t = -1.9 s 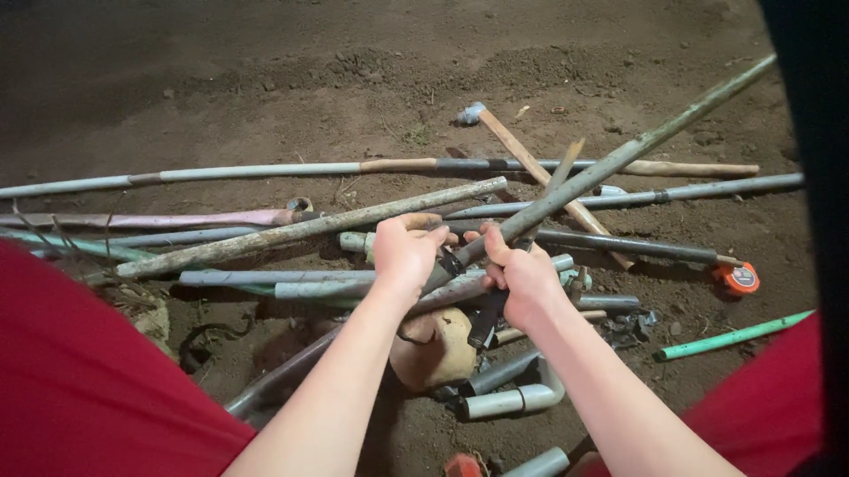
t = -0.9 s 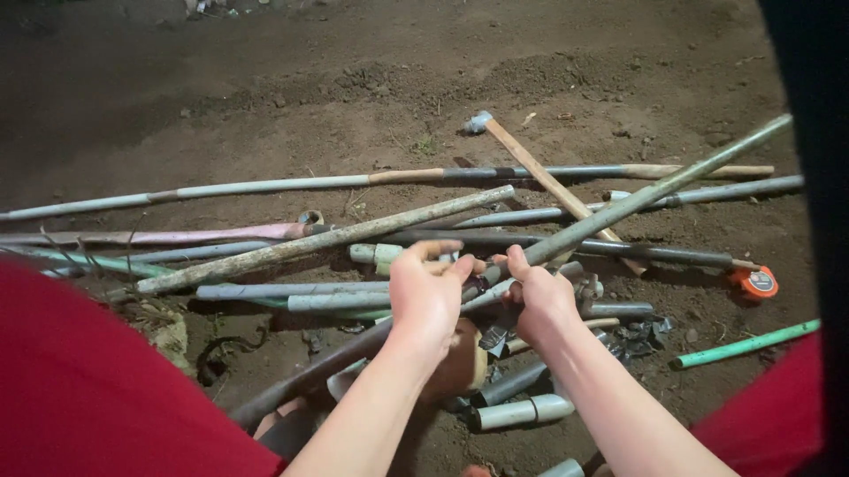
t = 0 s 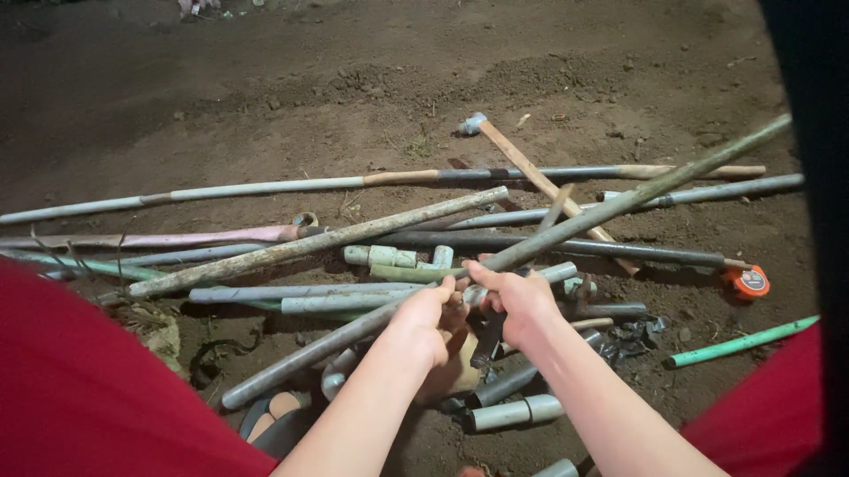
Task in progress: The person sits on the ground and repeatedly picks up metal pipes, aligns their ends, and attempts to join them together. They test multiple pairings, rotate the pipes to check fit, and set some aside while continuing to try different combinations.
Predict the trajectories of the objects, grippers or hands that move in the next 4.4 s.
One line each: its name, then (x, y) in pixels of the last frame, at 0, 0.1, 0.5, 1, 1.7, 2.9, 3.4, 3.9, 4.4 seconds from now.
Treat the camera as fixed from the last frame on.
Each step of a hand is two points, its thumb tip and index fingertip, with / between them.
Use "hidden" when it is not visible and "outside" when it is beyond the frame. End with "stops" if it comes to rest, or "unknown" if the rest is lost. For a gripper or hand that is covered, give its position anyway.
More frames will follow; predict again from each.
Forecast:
short thick grey pipe: (348, 334) (350, 330) (350, 313) (358, 358) (267, 269) (286, 200) (298, 193) (295, 180) (286, 188)
long thin greenish-grey pipe: (630, 199) (632, 205) (636, 224) (621, 189) (563, 242) (629, 274) (590, 313) (586, 314) (582, 313)
blade with black taped handle: (521, 274) (527, 275) (548, 261) (538, 279) (525, 303) (513, 340) stops
black tape strip: (462, 281) (463, 282) (462, 284) (468, 286) (439, 251) (449, 237) (441, 251) (439, 244) (427, 249)
left hand: (442, 276)/(457, 284) (449, 275)/(459, 282) (471, 283)/(462, 291) (469, 291)/(475, 299) (441, 246)/(441, 251) (441, 254)/(447, 272) (433, 261)/(436, 280) (431, 257)/(440, 272) (420, 261)/(429, 273)
right hand: (470, 263)/(484, 259) (480, 258)/(492, 268) (491, 257)/(507, 275) (490, 250)/(509, 278) (512, 312)/(507, 319) (476, 248)/(483, 239) (464, 271)/(474, 265) (464, 263)/(472, 261) (456, 264)/(459, 263)

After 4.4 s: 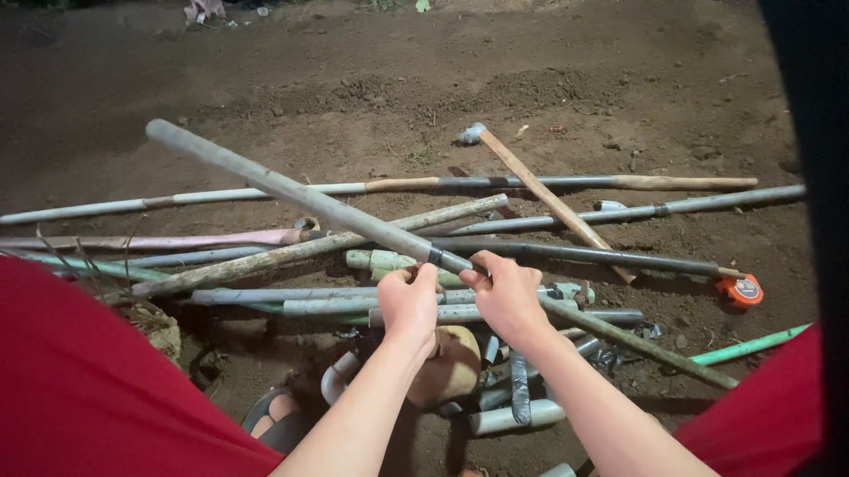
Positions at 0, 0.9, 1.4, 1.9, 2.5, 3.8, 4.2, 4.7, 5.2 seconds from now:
short thick grey pipe: (299, 193) (267, 185) (288, 196) (458, 234) (511, 250) (551, 259) (539, 238) (563, 246) (595, 229)
long thin greenish-grey pipe: (590, 323) (590, 304) (600, 333) (604, 323) stops
black tape strip: (435, 257) (391, 232) (287, 193) (481, 295) (491, 290) (474, 304) (461, 297) (452, 277) (462, 283)
left hand: (428, 268)/(436, 281) (377, 246)/(383, 253) (319, 204)/(326, 207) (465, 322)/(456, 334) (485, 244)/(469, 285) (475, 278)/(472, 303) (435, 263)/(446, 286) (425, 289)/(426, 271) (418, 285)/(433, 271)
right hand: (464, 272)/(465, 271) (478, 273)/(475, 263) (513, 297)/(517, 269) (496, 257)/(493, 279) (504, 258)/(493, 276) (528, 268)/(512, 270) (523, 253)/(503, 253) (537, 249)/(522, 241) (544, 244)/(540, 241)

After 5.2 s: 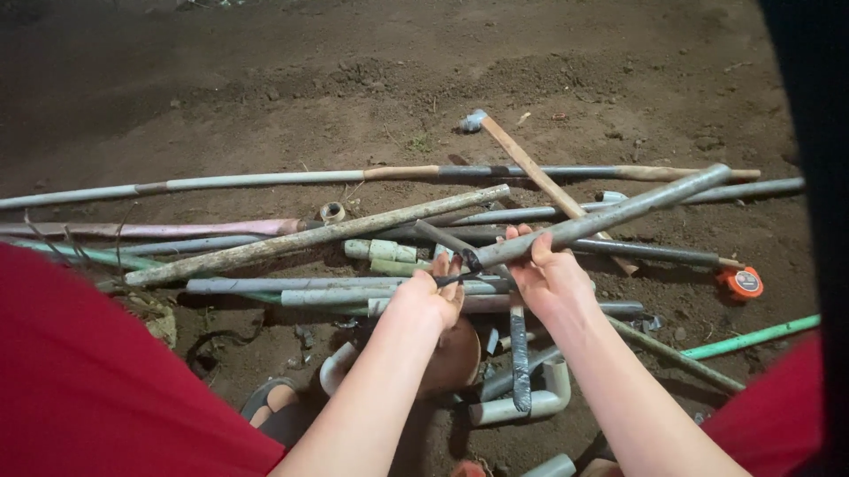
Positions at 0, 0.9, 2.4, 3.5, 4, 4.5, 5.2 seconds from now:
short thick grey pipe: (597, 219) (588, 197) (399, 246) (351, 204) (341, 208) (358, 204) (393, 219)
blade with black taped handle: (517, 329) (517, 329) (517, 329) (537, 313) (525, 316) (537, 313) (521, 355)
left hand: (416, 273)/(432, 260) (385, 232)/(368, 260) (409, 246)/(422, 270) (383, 215)/(389, 227) (375, 216)/(378, 221) (393, 217)/(388, 221) (425, 226)/(425, 230)
right hand: (545, 234)/(540, 231) (559, 210)/(540, 208) (478, 287)/(473, 318) (531, 328)/(542, 321) (516, 325)/(520, 327) (522, 308)/(518, 318) (531, 350)/(552, 354)

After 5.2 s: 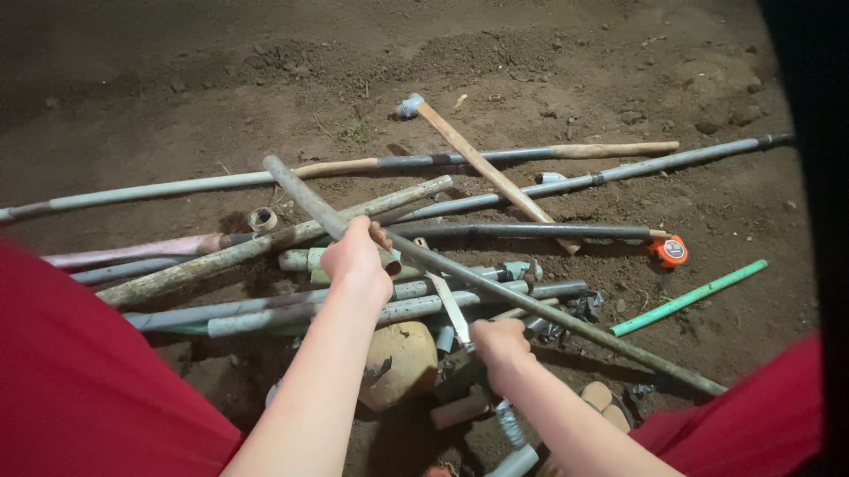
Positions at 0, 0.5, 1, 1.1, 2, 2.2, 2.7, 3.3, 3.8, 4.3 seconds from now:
short thick grey pipe: (329, 219) (304, 225) (295, 233) (294, 236) (345, 232) (373, 244) (352, 218) (339, 254) (314, 234) (293, 219)
long thin greenish-grey pipe: (550, 314) (499, 294) (488, 282) (486, 280) (459, 241) (456, 242) (411, 158) (250, 190) (188, 179) hidden
blade with black taped handle: (468, 344) (435, 337) stops
left hand: (363, 223)/(365, 226) (339, 230)/(345, 235) (326, 235)/(334, 243) (323, 234)/(333, 243) (370, 255)/(352, 258) (392, 278)/(359, 271) (393, 270)/(371, 257) (370, 257)/(330, 272) (354, 245)/(315, 260) (339, 227)/(315, 243)
right hand: (484, 334)/(504, 335) (448, 273)/(447, 278) (509, 273)/(501, 280) (506, 271)/(502, 278) (469, 246)/(483, 260) (469, 245)/(479, 261) (445, 199)/(446, 210) (376, 268)/(383, 283) (366, 246)/(362, 271) (396, 239)/(403, 275)

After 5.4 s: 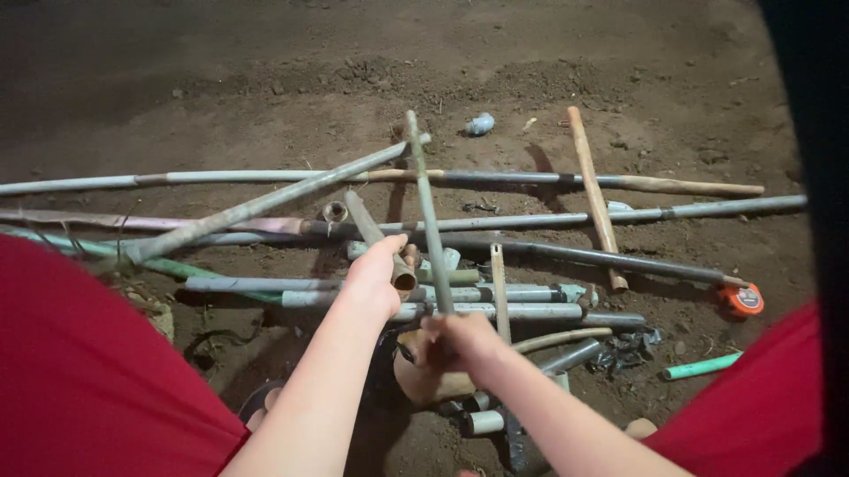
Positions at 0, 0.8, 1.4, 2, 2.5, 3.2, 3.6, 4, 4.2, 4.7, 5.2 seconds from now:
short thick grey pipe: (375, 238) (324, 207) (272, 196) (286, 241) (297, 250) (295, 224) (286, 230) (296, 238) (283, 225) (296, 238) (311, 326)
long thin greenish-grey pipe: (428, 219) (450, 187) (524, 154) (580, 237) (610, 241) (602, 302) (597, 307) (610, 297) (604, 295) (606, 298) (604, 223)
mud-stained whitish pipe: (281, 196) (255, 202) stops
left hand: (401, 239)/(395, 252) (353, 201)/(369, 224) (310, 181)/(331, 197) (358, 216)/(349, 234) (388, 231)/(375, 254) (399, 225)/(370, 245) (391, 233)/(374, 239) (402, 238)/(386, 246) (392, 230)/(373, 234) (401, 224)/(380, 251) (414, 240)/(378, 219)
right hand: (420, 324)/(423, 336) (432, 225)/(420, 240) (421, 220)/(424, 224) (443, 229)/(449, 240) (467, 240)/(480, 256) (465, 244)/(458, 263) (490, 256)/(481, 269) (479, 254)/(467, 262) (485, 251)/(473, 255) (496, 259)/(485, 262) (472, 249)/(479, 258)

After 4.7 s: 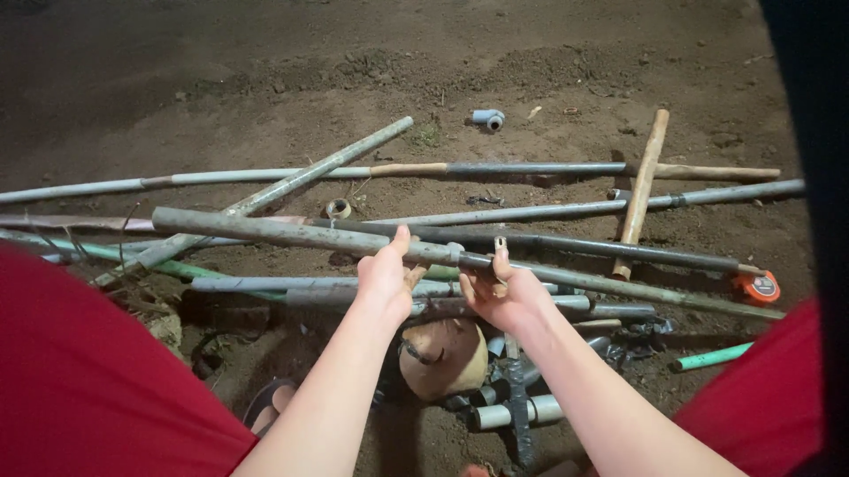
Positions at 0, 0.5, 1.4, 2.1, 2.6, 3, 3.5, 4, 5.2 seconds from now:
short thick grey pipe: (302, 236) (320, 323) (330, 335) (330, 325) (335, 320) (329, 323) (320, 308) (328, 332) (349, 332)
long thin greenish-grey pipe: (617, 288) (613, 211) (615, 189) (611, 249) (611, 248) (622, 202) (463, 103) (435, 273) (549, 287)
left hand: (406, 218)/(386, 246) (420, 234)/(383, 214) (440, 295)/(431, 275) (451, 271)/(440, 254) (445, 257)/(449, 241) (442, 261)/(441, 236) (415, 234)/(393, 219) (433, 278)/(415, 255) (436, 292)/(430, 268)
right hand: (503, 251)/(492, 254) (478, 242)/(486, 250) (470, 249)/(479, 254) (510, 225)/(503, 247) (555, 224)/(530, 248) (597, 206)/(597, 198) (565, 243)/(556, 207) (555, 293)/(542, 267) (571, 303)/(543, 282)

